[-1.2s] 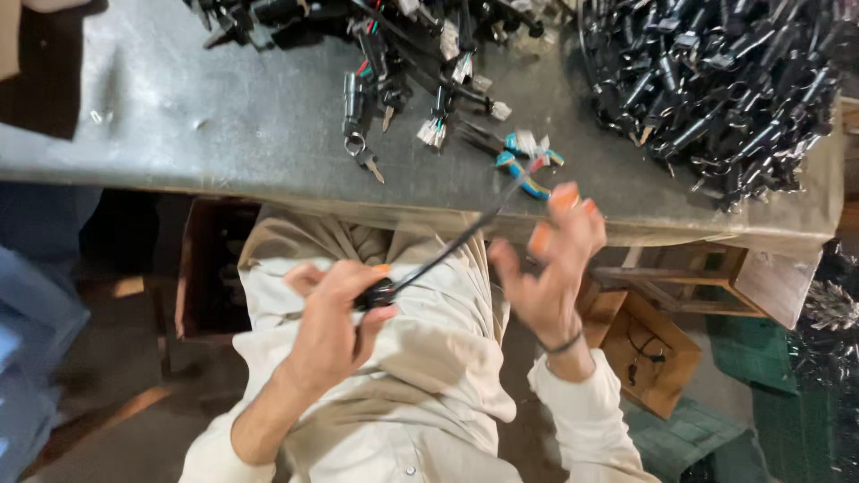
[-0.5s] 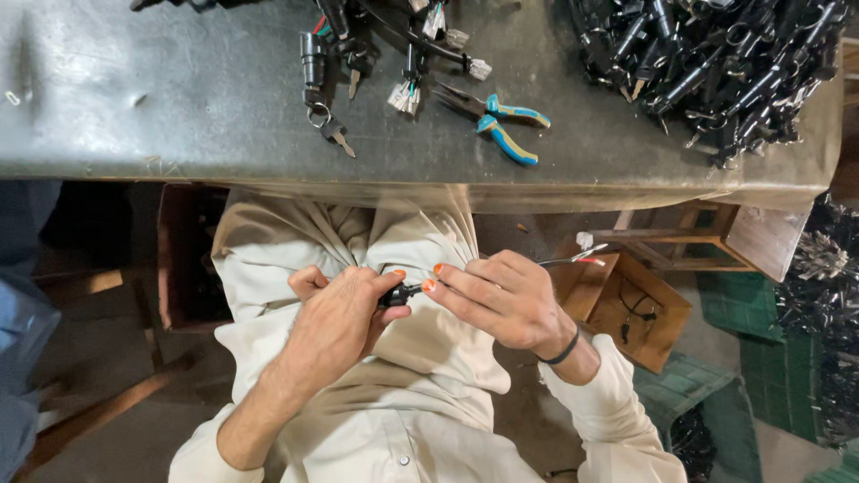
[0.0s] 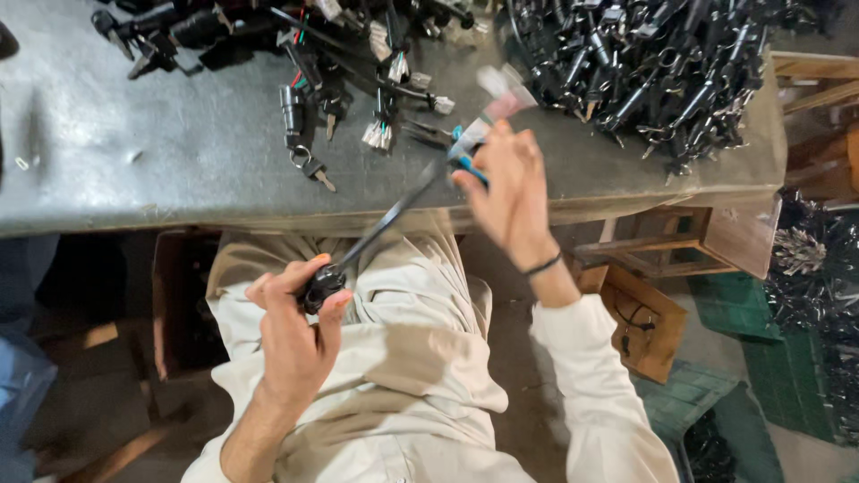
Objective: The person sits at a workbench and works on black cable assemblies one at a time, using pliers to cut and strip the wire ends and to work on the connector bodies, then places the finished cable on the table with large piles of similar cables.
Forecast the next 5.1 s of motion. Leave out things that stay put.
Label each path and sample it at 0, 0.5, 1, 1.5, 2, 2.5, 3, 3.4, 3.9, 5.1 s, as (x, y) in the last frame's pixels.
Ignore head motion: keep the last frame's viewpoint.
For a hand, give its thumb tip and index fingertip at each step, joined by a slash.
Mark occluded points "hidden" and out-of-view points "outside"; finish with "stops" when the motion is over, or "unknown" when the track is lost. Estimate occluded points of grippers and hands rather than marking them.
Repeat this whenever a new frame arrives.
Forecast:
black ignition switch cable assembly: (380, 227) (375, 237) (403, 262) (376, 236) (409, 272) (403, 259) (555, 32) hidden hidden hidden
blue and yellow needle-nose pliers: (456, 148) (397, 303) (397, 289) (387, 298) (395, 302) (390, 295) (458, 186) (507, 108) (502, 110) (498, 112)
left hand: (349, 293)/(317, 263) (346, 284)/(327, 260) (361, 312)/(352, 288) (354, 293)/(334, 272) (371, 324)/(356, 298) (366, 316)/(347, 291) (530, 157)/(510, 56) (459, 303)/(504, 281) (454, 300)/(453, 289) (325, 337)/(313, 334)
right hand: (459, 178)/(480, 171) (413, 342)/(397, 310) (399, 285)/(396, 270) (390, 316)/(391, 292) (388, 304)/(384, 283) (394, 312)/(395, 286) (472, 166)/(489, 136) (481, 137)/(518, 101) (479, 139)/(513, 103) (484, 142)/(508, 105)

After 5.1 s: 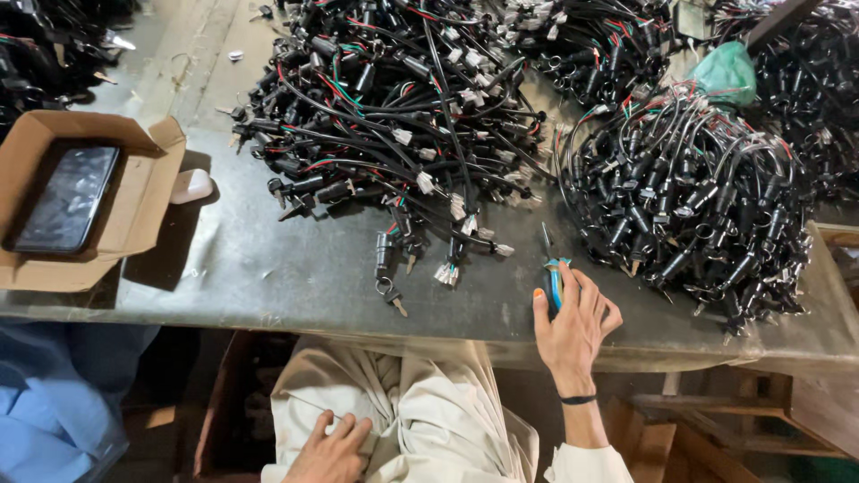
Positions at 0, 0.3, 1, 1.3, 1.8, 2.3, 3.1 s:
black ignition switch cable assembly: hidden hidden hidden (312, 118) (454, 341) (395, 363) (414, 382)
left hand: (372, 464)/(360, 458) (367, 466)/(357, 456) (277, 142)/(288, 130) (283, 93)/(287, 98) (460, 407)/(463, 404) (335, 346)/(354, 306) (342, 352)/(370, 319)
right hand: (539, 293)/(562, 264) (542, 292)/(565, 264) (537, 289)/(562, 259) (535, 289)/(560, 261) (445, 375)/(460, 347) (471, 414)/(469, 392) (489, 442)/(517, 452)

